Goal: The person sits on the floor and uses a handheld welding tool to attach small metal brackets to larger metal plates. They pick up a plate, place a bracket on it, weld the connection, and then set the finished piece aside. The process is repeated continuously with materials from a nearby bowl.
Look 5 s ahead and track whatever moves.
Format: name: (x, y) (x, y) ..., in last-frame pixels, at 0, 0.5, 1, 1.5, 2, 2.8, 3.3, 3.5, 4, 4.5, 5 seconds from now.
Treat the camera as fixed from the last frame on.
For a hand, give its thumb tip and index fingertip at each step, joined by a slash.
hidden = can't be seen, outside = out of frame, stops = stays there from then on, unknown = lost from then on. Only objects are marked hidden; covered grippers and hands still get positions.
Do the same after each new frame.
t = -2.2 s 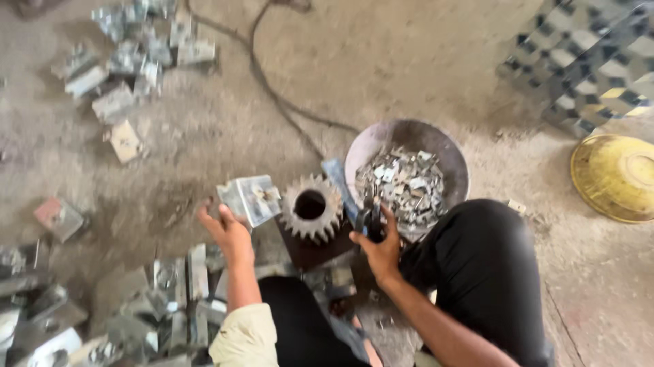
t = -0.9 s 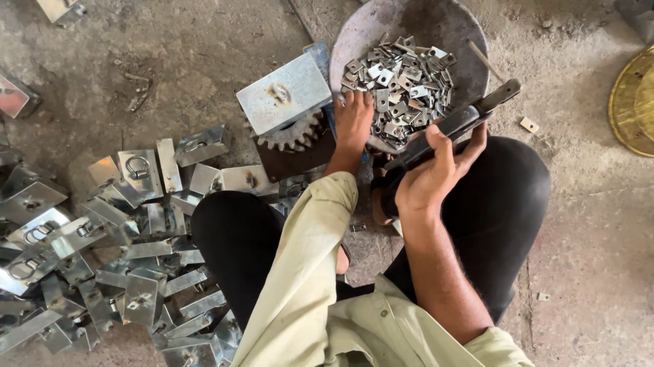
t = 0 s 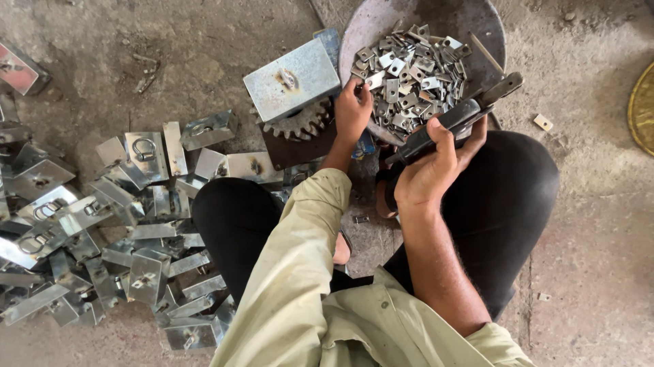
black welding electrode holder: (453, 122) (432, 132) (432, 133) (437, 130) (441, 118) (324, 144) (306, 147) stops
small metal bracket with hole: (360, 88) (349, 107) (331, 133) hidden hidden (257, 129) (269, 127) (271, 126) (275, 125) hidden hidden
left hand: (367, 83)/(362, 81) (340, 117)/(339, 108) (323, 137)/(320, 131) (355, 178)/(347, 166) (379, 111)/(371, 103) (258, 132)/(255, 132) (266, 132)/(275, 136) (267, 131)/(275, 135) (269, 131)/(275, 134) (272, 129)/(278, 131) (273, 128)/(276, 124)
right hand: (436, 122)/(479, 104) (413, 137)/(461, 112) (418, 135)/(460, 114) (425, 134)/(465, 113) (425, 122)/(465, 99) (305, 168)/(341, 127) (291, 172)/(313, 131) stops

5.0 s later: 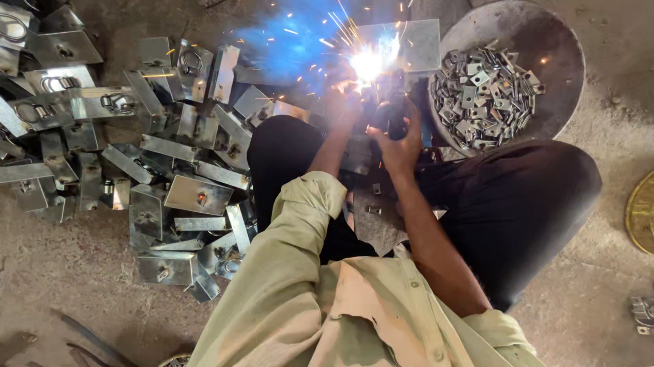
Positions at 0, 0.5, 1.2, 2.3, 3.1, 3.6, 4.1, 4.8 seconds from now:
black welding electrode holder: (390, 112) (390, 113) (439, 105) (437, 103) (442, 104) (453, 96) (453, 104) (409, 104)
folded galvanized metal plate: (396, 47) (396, 47) (396, 47) (396, 47) (379, 57) (372, 61) (367, 54) (353, 39)
left hand: (356, 86)/(356, 85) (355, 89)/(351, 84) (347, 77)/(340, 79) outside unknown
right hand: (371, 131)/(404, 100) (371, 130)/(402, 96) (413, 118)/(458, 97) (414, 107)/(461, 89) (418, 114)/(464, 95) (430, 102)/(475, 88) (423, 104)/(467, 93) (389, 118)/(429, 88)

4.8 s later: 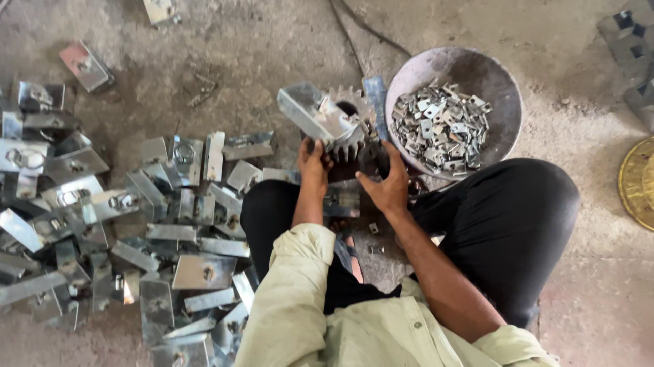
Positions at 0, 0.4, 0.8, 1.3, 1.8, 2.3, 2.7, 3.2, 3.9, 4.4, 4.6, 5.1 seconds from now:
black welding electrode holder: (373, 158) (367, 156) (369, 157) (366, 153) (367, 153) (384, 148) (463, 136) (547, 146) (515, 145) (449, 154) (419, 166) (390, 166)
folded galvanized metal plate: (319, 114) (314, 117) (309, 110) (310, 113) (309, 113) (309, 112) (351, 116) (355, 125) stops
small metal bracket with hole: (327, 106) (324, 107) hidden hidden hidden hidden (373, 83) (374, 90) stops
small metal bracket with hole: hidden hidden hidden hidden hidden hidden hidden hidden (428, 164) (345, 171) (332, 165) (335, 153)
left hand: (320, 142)/(312, 135) (321, 146)/(311, 136) (318, 147)/(309, 138) (314, 147)/(309, 139) (315, 146)/(309, 137) (316, 145)/(315, 138) (369, 134)/(372, 141) (439, 159)/(441, 147) (428, 173)/(425, 164) (354, 177)/(349, 171) (339, 165)/(337, 163) (338, 151)/(341, 153)
right hand: (359, 173)/(385, 141) (355, 171)/(374, 137) (354, 172)/(371, 139) (355, 171)/(374, 136) (355, 170)/(374, 135) (366, 161)/(389, 133) (440, 146)/(480, 132) (556, 146)/(587, 135) (519, 147)/(542, 130) (431, 163)/(463, 143) (400, 174)/(432, 150) (371, 181)/(402, 153)

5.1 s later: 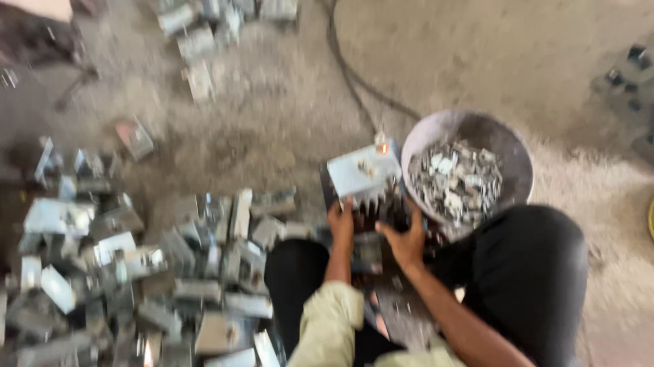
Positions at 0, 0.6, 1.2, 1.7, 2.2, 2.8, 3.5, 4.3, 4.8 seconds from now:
black welding electrode holder: (394, 211) (386, 203) (380, 217) (373, 221) stops
left hand: (347, 201)/(351, 203) (346, 198)/(350, 200) (343, 205)/(353, 211) (345, 207)/(353, 216) (346, 209)/(352, 215) (344, 210)/(350, 215) (345, 211)/(352, 215) (345, 210)/(355, 220) (310, 214)/(315, 217)
right hand: (378, 225)/(404, 199) (369, 219)/(397, 192) (363, 232)/(387, 206) (361, 240)/(381, 211) (361, 241)/(380, 212) (363, 239)/(379, 212) (367, 238)/(384, 209) (366, 240)/(383, 212) (366, 240)/(380, 213)

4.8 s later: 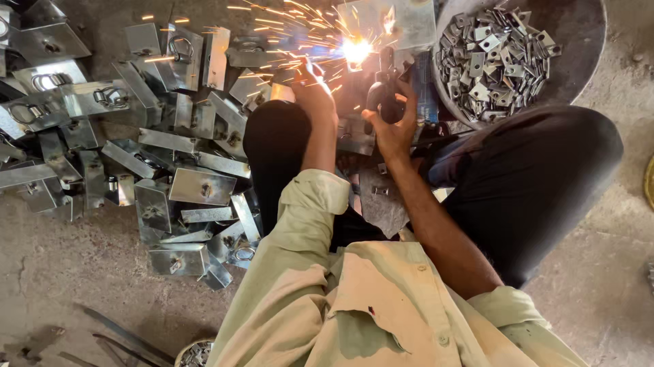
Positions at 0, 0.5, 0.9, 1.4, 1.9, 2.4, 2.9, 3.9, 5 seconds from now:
black welding electrode holder: (385, 94) (388, 93) (392, 95) (427, 85) (481, 72) (460, 85) (404, 84) (405, 84) (414, 82)
folded galvanized metal plate: (386, 22) (386, 22) (385, 27) (384, 32) (383, 43) (362, 12) (351, 19) (344, 14) (351, 5)
small metal bracket with hole: hidden hidden hidden (423, 0) outside outside outside hidden hidden
small metal bracket with hole: (355, 63) (353, 66) (351, 69) (350, 71) (388, 93) hidden hidden hidden hidden
left hand: (303, 63)/(308, 69) (281, 57)/(295, 61) (279, 56)/(288, 57) outside (335, 65)/(350, 68) (348, 54)/(352, 47) (344, 59)/(348, 52) (349, 59)/(352, 57) (345, 54)/(350, 59)
right hand: (367, 114)/(395, 84) (364, 113)/(393, 84) (373, 108)/(407, 76) (403, 101)/(446, 76) (454, 83)/(501, 70) (433, 90)/(480, 71) (387, 100)/(421, 66) (388, 94)/(420, 68) (395, 91)/(433, 63)

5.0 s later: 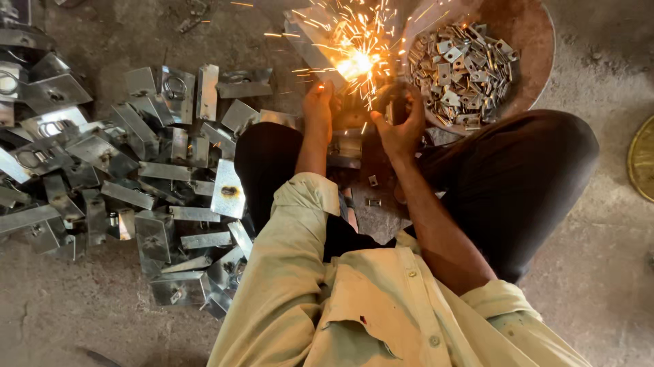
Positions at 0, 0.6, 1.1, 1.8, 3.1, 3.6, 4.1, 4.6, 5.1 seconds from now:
black welding electrode holder: (390, 102) (413, 94) (409, 101) (391, 94) (439, 89) (548, 70) (581, 55) (579, 54) (576, 50)
folded galvanized metal plate: (229, 190) (229, 190) (229, 190) (230, 191) (238, 24) (377, 36) (378, 30) stops
left hand: (328, 85)/(333, 88) (319, 72)/(320, 64) (160, 11)/outside (232, 212)/(198, 208) (246, 71)/(221, 52) (345, 76)/(334, 9) (456, 82)/(457, 64) (444, 81)/(448, 66) (448, 69)/(446, 60)
right hand: (375, 112)/(404, 83) (388, 107)/(426, 84) (387, 113)/(421, 88) (375, 108)/(403, 80) (418, 96)/(457, 79) (532, 72)/(576, 66) (577, 51)/(606, 55) (572, 50)/(601, 53) (565, 50)/(596, 49)

